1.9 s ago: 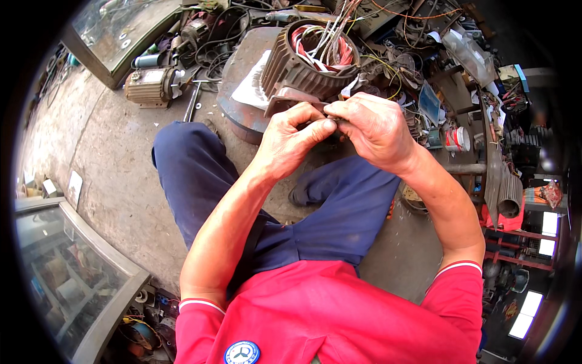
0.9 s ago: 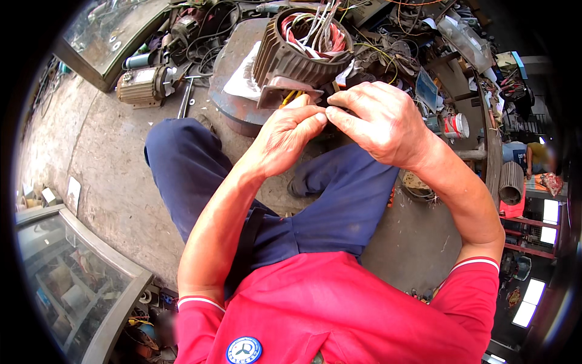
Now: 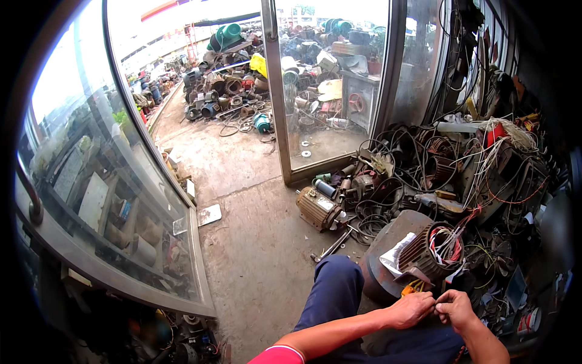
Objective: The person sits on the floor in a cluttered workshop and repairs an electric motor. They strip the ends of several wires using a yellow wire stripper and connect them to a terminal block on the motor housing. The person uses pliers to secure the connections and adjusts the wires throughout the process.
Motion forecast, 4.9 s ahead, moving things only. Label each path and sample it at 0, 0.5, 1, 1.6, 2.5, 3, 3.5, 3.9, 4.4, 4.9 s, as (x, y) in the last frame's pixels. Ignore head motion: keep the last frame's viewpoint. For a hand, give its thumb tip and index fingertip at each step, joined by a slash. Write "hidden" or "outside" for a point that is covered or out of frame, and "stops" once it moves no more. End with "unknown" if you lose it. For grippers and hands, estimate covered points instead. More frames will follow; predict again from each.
yellow terminal block with lead wires: (411, 290) (424, 282) (421, 280) (421, 284) (422, 283) (419, 291) (411, 294) stops
left hand: (432, 309)/(429, 307) (429, 295)/(429, 297) (428, 302)/(431, 296) (430, 305)/(427, 303) (431, 302)/(432, 301) (417, 264)/(420, 271) (393, 259)/(402, 262) (383, 285)/(382, 283) (403, 284)/(400, 286) (401, 279)/(401, 284)
right hand: (437, 307)/(438, 305) (444, 301)/(447, 289) (436, 297)/(437, 303) (437, 306)/(442, 303) (436, 302)/(442, 297) (447, 279)/(441, 287) (422, 293)/(409, 287) (415, 294)/(414, 292) (417, 294)/(415, 293) (422, 294)/(418, 292)

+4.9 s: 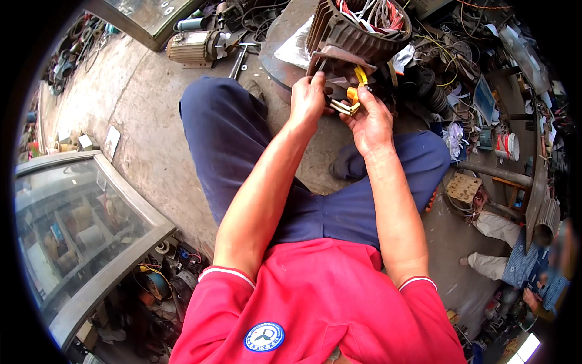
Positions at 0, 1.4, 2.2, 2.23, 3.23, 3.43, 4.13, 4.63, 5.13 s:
yellow terminal block with lead wires: (353, 96) (332, 104) (322, 124) (322, 124) (324, 120) (324, 118) (322, 113) (330, 111) (328, 112)
pliers with yellow-wrapped handles: hidden (394, 81) (394, 81) (394, 81) (394, 81) (394, 81) (385, 71) (444, 90) (408, 28)
left hand: (323, 74)/(327, 82) (318, 89)/(316, 84) (314, 98)/(308, 91) (313, 98)/(307, 91) (317, 87)/(312, 83) (316, 84)/(313, 79) (315, 85)/(312, 79) (320, 83)/(319, 78) (316, 87)/(318, 82)
right hand: (364, 89)/(357, 88) (336, 104)/(342, 95) (333, 112)/(343, 104) (333, 112)/(343, 104) (335, 110)/(340, 101) (363, 108)/(373, 95) (378, 85)/(384, 68) (448, 102)/(450, 91) (441, 32)/(434, 13)

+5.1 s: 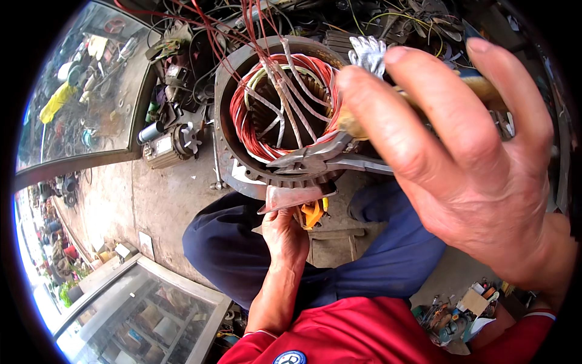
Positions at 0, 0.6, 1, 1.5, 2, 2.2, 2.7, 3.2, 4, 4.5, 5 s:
yellow terminal block with lead wires: (313, 213) (312, 210) (314, 201) (312, 214) (312, 209) (315, 203) (315, 193) (318, 176) (308, 188) (302, 179) (308, 179)
pliers with yellow-wrapped handles: (350, 141) (329, 162) (369, 138) (351, 140) (332, 136) (336, 127) (341, 135) (351, 141) (357, 166) (351, 151) (354, 145)
left hand: (288, 201)/(288, 190) (288, 197)/(289, 185) (290, 190)/(290, 175) (292, 194)/(291, 183) (295, 192)/(293, 180) (295, 186)/(296, 174) (292, 179)/(292, 169) (292, 163)/(293, 154) (300, 198)/(289, 179) (290, 186)/(291, 175) (291, 182)/(292, 173)
right hand: (414, 115)/(388, 89) (438, 160)/(432, 136) (454, 158)/(455, 133) (422, 121)/(411, 94) (402, 104)/(373, 68) (391, 118)/(375, 83) (395, 153)/(403, 138) (400, 169)/(407, 146) (390, 197)/(397, 191) (386, 186)/(387, 175) (384, 180)/(386, 175)

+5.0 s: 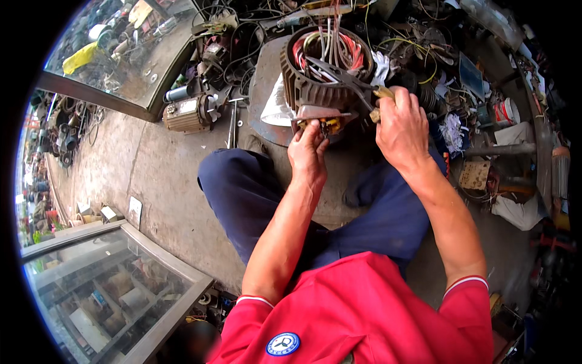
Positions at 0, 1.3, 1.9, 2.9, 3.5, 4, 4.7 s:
pliers with yellow-wrapped handles: (362, 91) (374, 108) stops
left hand: (311, 122)/(311, 121) (305, 140)/(298, 136) (352, 73)/(354, 62) (316, 71)/(313, 60) (309, 55)/(293, 52) (317, 64)/(297, 68) (274, 55)/(272, 65)
right hand: (383, 110)/(384, 107) (323, 128)/(315, 130) (321, 122)/(315, 126) (317, 118)/(313, 120) (319, 116)/(316, 116) (313, 123)/(313, 123) (320, 121)/(312, 123)

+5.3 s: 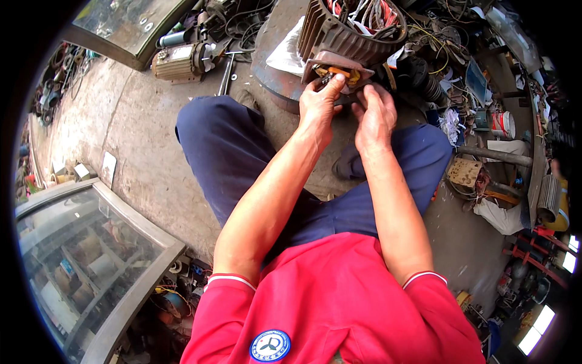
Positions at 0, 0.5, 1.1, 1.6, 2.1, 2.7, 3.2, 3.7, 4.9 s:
left hand: (342, 77)/(332, 79) (339, 71)/(329, 74) (344, 93)/(323, 90) (354, 127)/(350, 112) (336, 105)/(314, 81) (334, 113)/(322, 77) (330, 110)/(318, 79) (325, 106)/(315, 78) (328, 111)/(321, 83)
right hand: (369, 85)/(370, 82) (360, 75)/(369, 66) (352, 109)/(352, 105) (352, 122)/(338, 124) (358, 111)/(340, 106) (355, 80)/(340, 79) (358, 81)/(348, 81) (360, 81)/(349, 82) (351, 101)/(352, 84)

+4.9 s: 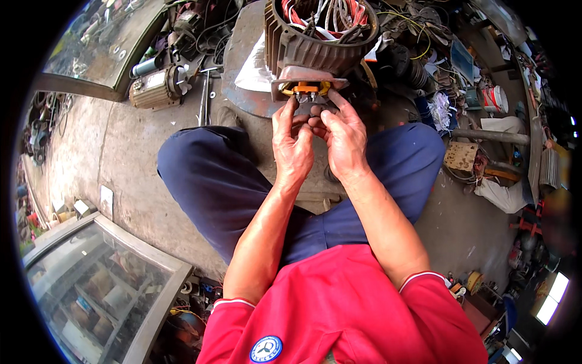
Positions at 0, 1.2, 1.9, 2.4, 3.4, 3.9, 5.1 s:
left hand: (304, 125)/(293, 96) (303, 130)/(296, 96) (288, 92)/(298, 95) (292, 84)/(298, 93) (340, 136)/(327, 120) (142, 159)/(125, 147) (221, 80)/(220, 80)
right hand: (326, 112)/(326, 92) (323, 117)/(318, 105) (322, 99)/(317, 101) (322, 95)/(317, 96) (330, 126)/(301, 122) (281, 159)/(280, 154) (297, 196)/(299, 196)

